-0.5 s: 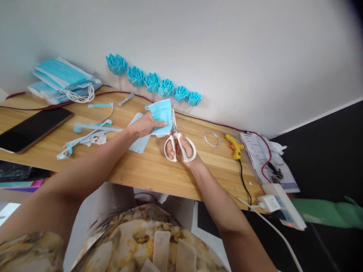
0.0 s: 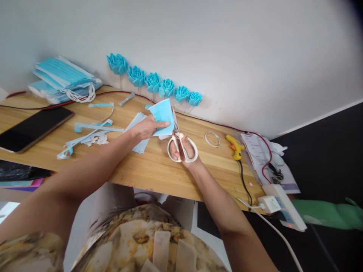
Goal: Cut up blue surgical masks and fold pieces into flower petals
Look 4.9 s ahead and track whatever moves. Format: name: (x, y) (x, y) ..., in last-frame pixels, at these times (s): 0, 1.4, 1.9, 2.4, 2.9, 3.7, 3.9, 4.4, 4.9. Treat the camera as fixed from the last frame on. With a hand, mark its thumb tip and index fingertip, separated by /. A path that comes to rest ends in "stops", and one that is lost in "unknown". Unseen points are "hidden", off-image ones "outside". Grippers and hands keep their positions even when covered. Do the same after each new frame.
white-handled scissors: (178, 138) (170, 141) (171, 139) (173, 138) (172, 139) (172, 139) (171, 140) (171, 139) (174, 138)
folded blue mask piece: (162, 118) (159, 121) (159, 120) (160, 119) (159, 119) (158, 119) (155, 116) (158, 119) (161, 121)
left hand: (172, 125)/(170, 117) (159, 105)/(157, 114) unknown
right hand: (184, 134)/(172, 143) (168, 140)/(165, 144) (179, 136)/(163, 136) (181, 135)/(165, 136) (180, 136)/(166, 142) (179, 135)/(165, 144) (177, 136)/(161, 138) (178, 136)/(165, 142) (180, 134)/(166, 137)

